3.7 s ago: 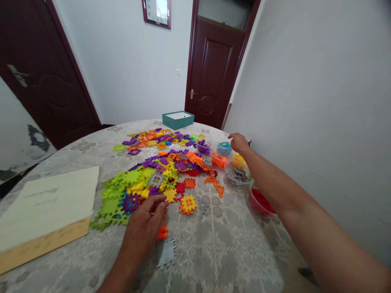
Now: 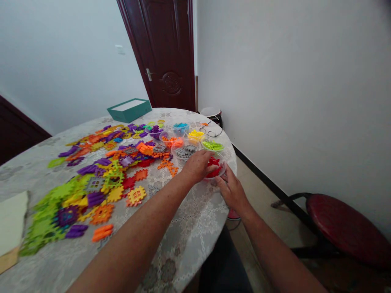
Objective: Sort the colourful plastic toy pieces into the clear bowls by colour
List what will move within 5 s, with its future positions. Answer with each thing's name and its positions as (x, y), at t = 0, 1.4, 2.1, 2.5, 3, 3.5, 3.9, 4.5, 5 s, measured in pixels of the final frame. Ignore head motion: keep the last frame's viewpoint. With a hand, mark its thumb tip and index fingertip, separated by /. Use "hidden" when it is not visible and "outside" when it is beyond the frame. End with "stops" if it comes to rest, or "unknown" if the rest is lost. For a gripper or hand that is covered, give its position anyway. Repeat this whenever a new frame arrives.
yellow lattice square piece: (136, 195) (137, 200) (139, 197) (127, 210) (99, 213) (86, 220) (86, 224) hidden hidden
yellow solid square piece: (115, 194) (115, 194) (115, 194) (115, 194) (121, 192) (126, 191) (92, 222) (17, 245) (17, 247)
orange ridged tube piece: (103, 233) (103, 233) (118, 219) (106, 225) (86, 235) (86, 235) (91, 232) (98, 228) (103, 226)
grey square toy piece: (105, 243) (105, 243) (127, 228) (129, 226) (132, 224) stops
left hand: (217, 167)/(216, 157) (114, 252)/(117, 230) (125, 234)/(128, 216) (115, 228)/(120, 216) (79, 224)/(82, 221) (82, 227)/(80, 216) (82, 231)/(88, 216) (10, 248)/(4, 240) (8, 251)/outside

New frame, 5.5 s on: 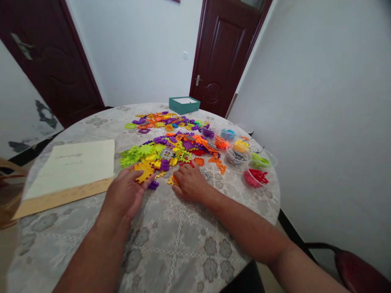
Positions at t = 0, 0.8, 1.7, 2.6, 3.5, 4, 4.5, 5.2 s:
yellow solid square piece: (144, 171) (146, 174) (172, 178) (246, 130) (261, 143) hidden hidden hidden
small yellow toothed piece: (173, 180) (175, 181) (175, 174) (246, 129) hidden hidden hidden hidden
right hand: (172, 188)/(175, 179) (176, 187)/(175, 178) (174, 183)/(171, 169) (247, 133)/(247, 132) (243, 159)/(233, 157) (207, 181)/(198, 179) (194, 189)/(190, 184) (221, 170)/(218, 168)

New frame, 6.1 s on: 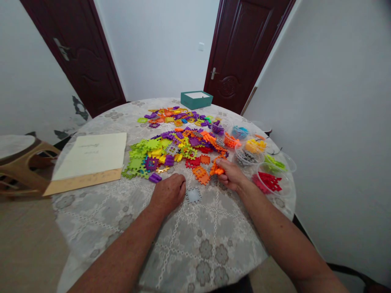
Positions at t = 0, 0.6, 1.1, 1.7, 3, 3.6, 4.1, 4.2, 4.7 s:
orange ridged tube piece: (219, 171) (228, 149) (232, 140) hidden hidden hidden hidden hidden hidden
orange lattice square piece: (199, 172) (199, 172) (199, 172) (199, 172) (199, 172) (199, 172) (196, 173) (196, 174) (183, 172)
orange triangle toy piece: (213, 170) (221, 152) (230, 141) hidden hidden hidden hidden hidden hidden
left hand: (183, 184)/(183, 185) (183, 184)/(183, 186) (183, 187)/(183, 189) (183, 186)/(183, 188) (185, 187)/(184, 186) (190, 182)/(190, 180) (191, 179)/(192, 179) (189, 177)/(190, 176) (182, 173)/(180, 172)
right hand: (215, 161)/(217, 164) (224, 153)/(221, 144) (244, 135)/(241, 128) (285, 182)/(289, 170) (218, 166)/(212, 163) (199, 184)/(202, 172) (198, 176)/(198, 170) (201, 174)/(199, 170) (199, 184)/(199, 174)

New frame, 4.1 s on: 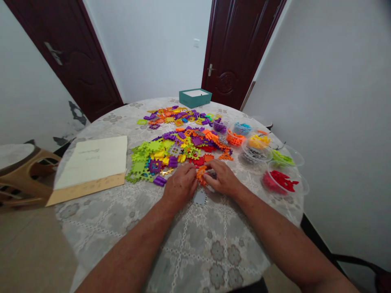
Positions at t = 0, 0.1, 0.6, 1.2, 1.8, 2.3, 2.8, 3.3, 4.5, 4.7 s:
orange lattice square piece: (201, 173) (201, 174) (188, 172) (191, 175) (188, 175) hidden hidden hidden hidden hidden
orange solid square piece: (203, 180) (206, 180) (206, 177) (194, 176) (190, 173) stops
orange triangle toy piece: (225, 157) (225, 157) (225, 157) (225, 157) (222, 157) (197, 173) stops
orange toothed square piece: (209, 158) (209, 158) (209, 158) (209, 158) (209, 158) (209, 158) (209, 158) (208, 158) (219, 162) (218, 163)
left hand: (197, 179)/(197, 179) (195, 177)/(196, 176) (188, 174)/(185, 172) (194, 178)/(192, 168) stops
right hand: (204, 175)/(204, 169) (206, 173)/(205, 169) (205, 184)/(204, 173) (203, 169)/(199, 166) (227, 161)/(226, 156) (202, 169)/(200, 172) (219, 160)/(212, 156) (211, 162)/(209, 159) (221, 157)/(218, 153) (220, 157)/(216, 153)

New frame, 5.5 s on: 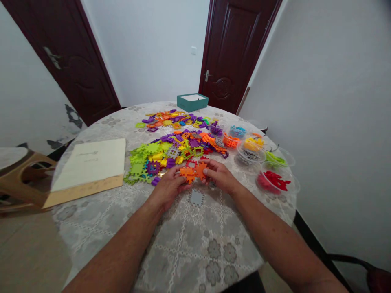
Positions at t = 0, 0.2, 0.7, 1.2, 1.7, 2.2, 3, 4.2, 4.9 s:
orange solid square piece: (188, 174) (189, 175) (193, 177) (194, 177) (195, 175) (197, 174) (234, 130) (228, 139) hidden
orange toothed square piece: (200, 171) (195, 173) (195, 174) (194, 174) (195, 172) (197, 172) (234, 128) (228, 137) hidden
red solid square piece: (204, 160) (204, 160) (204, 160) (204, 160) (204, 160) (204, 160) (204, 160) (204, 160) (193, 176)
red square frame piece: (191, 164) (191, 164) (191, 164) (191, 164) (191, 164) (191, 164) (191, 164) (191, 164) (190, 177)
left hand: (190, 178)/(188, 166) (190, 178)/(188, 166) (195, 179)/(194, 168) (195, 179)/(196, 167) (194, 178)/(196, 166) (196, 180)/(193, 163) (177, 170)/(181, 165) (158, 161)/(160, 156) (141, 157)/(141, 152)
right hand: (202, 171)/(199, 162) (198, 175)/(195, 166) (195, 176)/(192, 169) (194, 178)/(190, 169) (194, 179)/(190, 168) (195, 179)/(192, 169) (239, 129)/(239, 123) (205, 166)/(205, 155) (192, 177)/(195, 177)

